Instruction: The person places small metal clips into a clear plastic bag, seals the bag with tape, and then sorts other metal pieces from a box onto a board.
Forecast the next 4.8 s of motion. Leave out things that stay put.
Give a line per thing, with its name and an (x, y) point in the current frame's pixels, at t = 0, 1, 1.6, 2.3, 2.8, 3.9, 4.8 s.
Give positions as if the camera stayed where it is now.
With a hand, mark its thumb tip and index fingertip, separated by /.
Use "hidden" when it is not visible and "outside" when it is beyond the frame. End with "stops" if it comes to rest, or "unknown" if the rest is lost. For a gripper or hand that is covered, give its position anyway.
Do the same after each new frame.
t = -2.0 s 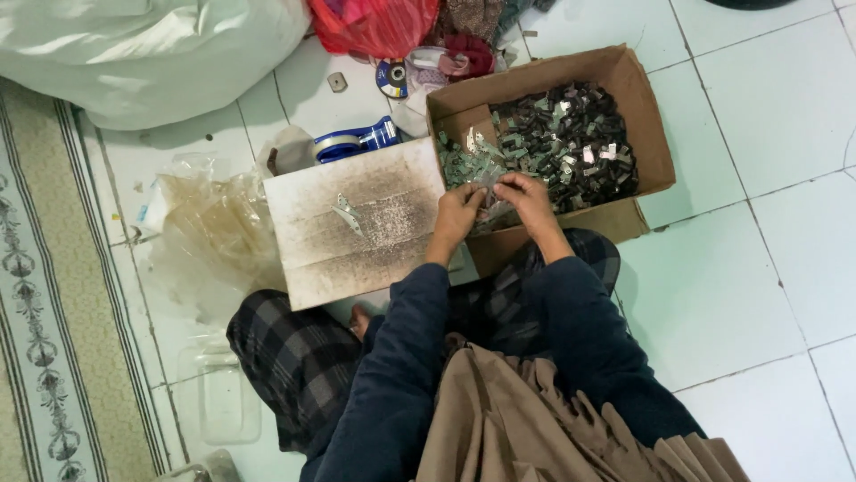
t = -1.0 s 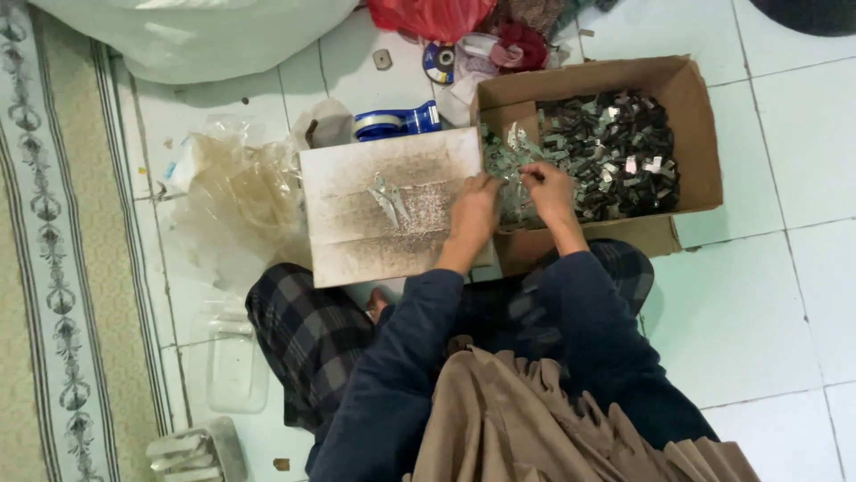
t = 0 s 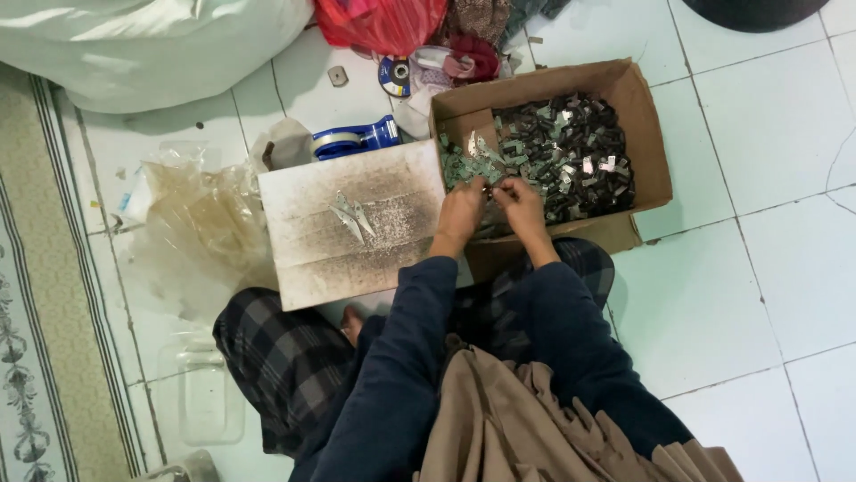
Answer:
left hand: (483, 196)/(481, 186) (415, 212)/(420, 193) (477, 216)/(479, 216) (477, 210)/(482, 208) (402, 214)/(395, 204) (468, 171)/(469, 161) (474, 164)/(458, 158)
right hand: (497, 189)/(499, 188) (459, 184)/(453, 178) (502, 212)/(486, 201) (500, 201)/(499, 198) (427, 196)/(431, 188) (497, 153)/(499, 144) (494, 178)/(495, 173)

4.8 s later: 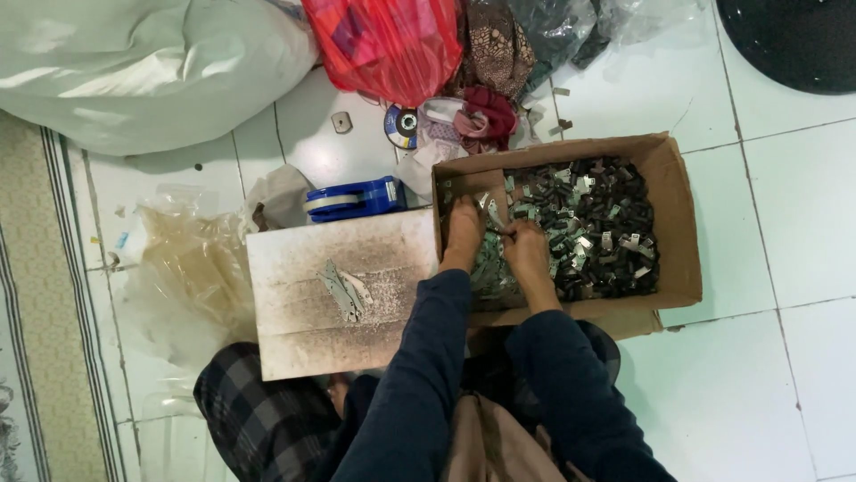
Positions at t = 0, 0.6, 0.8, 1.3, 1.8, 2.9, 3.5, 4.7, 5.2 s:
clear plastic bag: hidden hidden hidden hidden (223, 360) (228, 382) (297, 373) (312, 366) (317, 356)
left hand: (487, 212)/(471, 203) (488, 216)/(486, 201) (458, 254)/(452, 236) (341, 315)/(334, 296) (206, 362)/(200, 344) (216, 386)/(211, 382) (299, 411)/(274, 395) (297, 370)/(296, 350) (301, 363)/(298, 342)
right hand: (505, 237)/(506, 232) (510, 241)/(513, 235) (497, 252)/(502, 244) (382, 299)/(383, 289) (226, 356)/(222, 351) (223, 383)/(234, 341) (324, 358)/(336, 363) (371, 295)/(375, 285) (366, 293)/(370, 285)

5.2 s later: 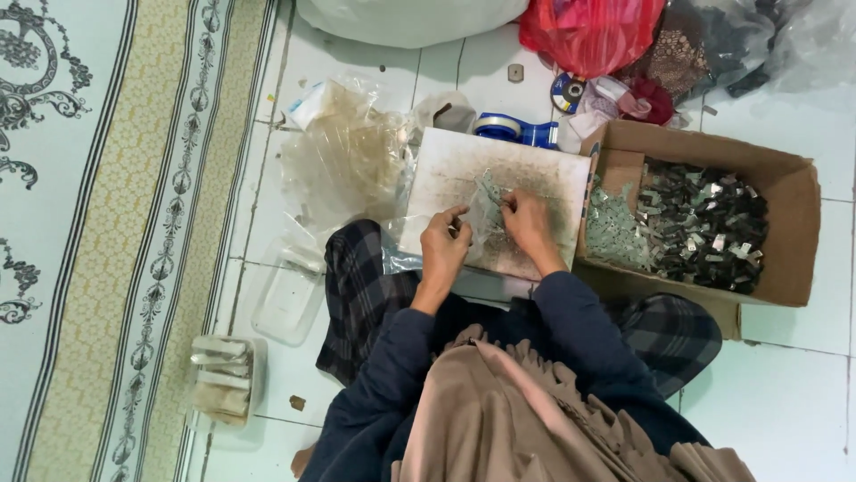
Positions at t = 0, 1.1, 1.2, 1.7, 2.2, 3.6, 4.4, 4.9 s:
clear plastic bag: (476, 224) (461, 221) (467, 217) (499, 212) (492, 212) (498, 190) (487, 193) (496, 197)
bunch of long flat metal clips: (491, 199) (489, 195) (494, 193) (540, 189) (500, 199) (514, 178) (544, 181) (562, 182)
left hand: (463, 223)/(463, 208) (445, 200)/(446, 178) (452, 206)/(452, 183) (482, 206)/(480, 182) (474, 202)/(471, 177) (472, 189)/(471, 162) (458, 191)/(459, 161) (464, 192)/(466, 165)
right hand: (503, 205)/(507, 200) (486, 216)/(492, 198) (491, 212)/(494, 202) (535, 183)/(546, 177) (501, 189)/(507, 180) (529, 170)/(536, 152) (481, 213)/(488, 204) (569, 180)/(568, 176)

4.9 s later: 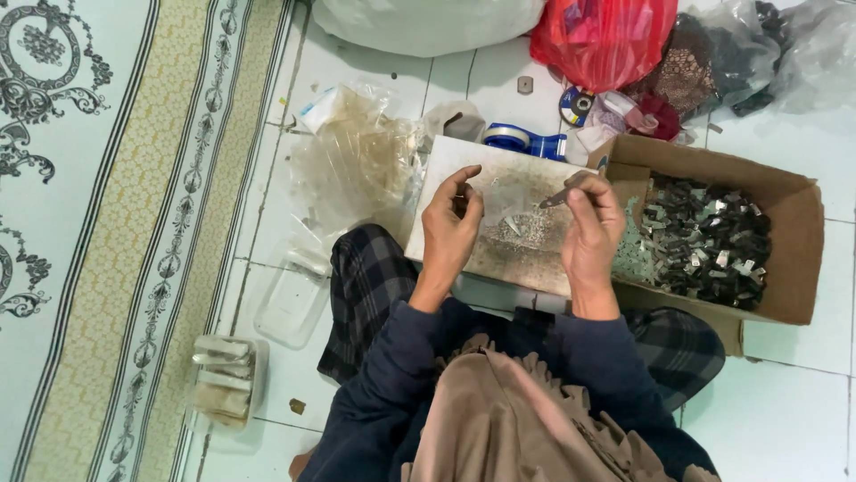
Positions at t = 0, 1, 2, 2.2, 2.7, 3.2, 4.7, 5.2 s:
clear plastic bag: (503, 202) (502, 206) (485, 196) (489, 200) (497, 204) (510, 207) (520, 207) (517, 209)
left hand: (471, 196)/(474, 170) (470, 208)/(491, 180) (458, 197)/(467, 171) (464, 199)/(474, 171) (475, 199)/(484, 171) (485, 205)/(497, 175) (492, 202)/(508, 178) (489, 203)/(503, 180)
right hand: (574, 188)/(574, 184) (521, 214)/(523, 191) (493, 187)/(498, 183) (495, 177)/(502, 178) (486, 196)/(502, 191) (497, 198)/(504, 187) (512, 194)/(512, 200) (508, 201)/(507, 198)

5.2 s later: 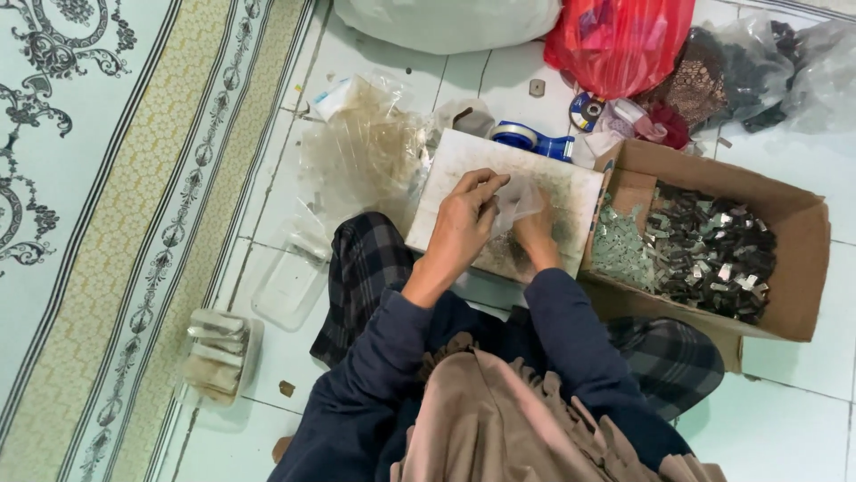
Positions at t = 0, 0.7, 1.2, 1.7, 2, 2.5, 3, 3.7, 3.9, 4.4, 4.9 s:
clear plastic bag: (516, 204) (504, 200) (508, 200) (515, 191) (509, 189) (488, 190) (496, 243) (503, 247) (506, 241) stops
bunch of long flat metal clips: hidden hidden hidden hidden hidden (473, 213) (499, 205) (511, 214) stops
left hand: (490, 196)/(505, 174) (478, 197)/(493, 174) (481, 195)/(495, 172) (479, 189)/(488, 162) (489, 187)/(495, 157) (444, 191)/(453, 168) (455, 202)/(463, 186) (505, 243)/(516, 235) (498, 231)/(504, 234) (472, 252)/(474, 217) (481, 248)/(493, 227)
right hand: (510, 200)/(509, 198) (514, 194)/(521, 193) (528, 190)/(534, 188) (539, 178)/(552, 156) (484, 217)/(500, 196) (530, 147)/(511, 141) (496, 286)/(486, 276) (510, 282)/(504, 276) (506, 264)/(501, 261) (505, 242)/(522, 233) (509, 266)/(517, 240)

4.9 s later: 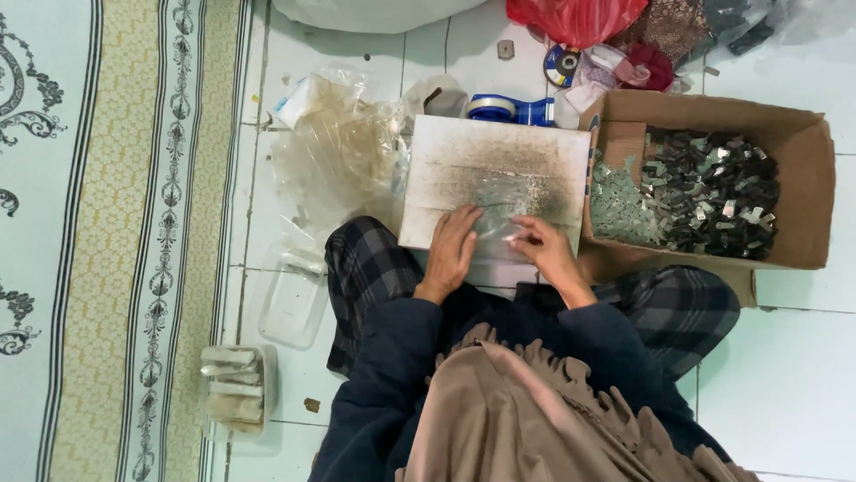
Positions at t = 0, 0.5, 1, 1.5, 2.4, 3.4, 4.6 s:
clear plastic bag: (499, 214) (500, 231) (498, 248) (495, 245) (498, 233) (502, 215) (504, 206)
left hand: (474, 234)/(483, 210) (508, 248)/(522, 215) (508, 261)/(523, 217) (508, 260)/(523, 216) (488, 252)/(494, 229) (487, 254)/(497, 237) (491, 234)/(494, 228)
right hand: (506, 245)/(510, 217) (518, 284)/(511, 276) (506, 313)/(502, 307) (518, 274)/(505, 251) (505, 267)/(504, 260) (495, 268)/(502, 236) (501, 242)/(508, 223)

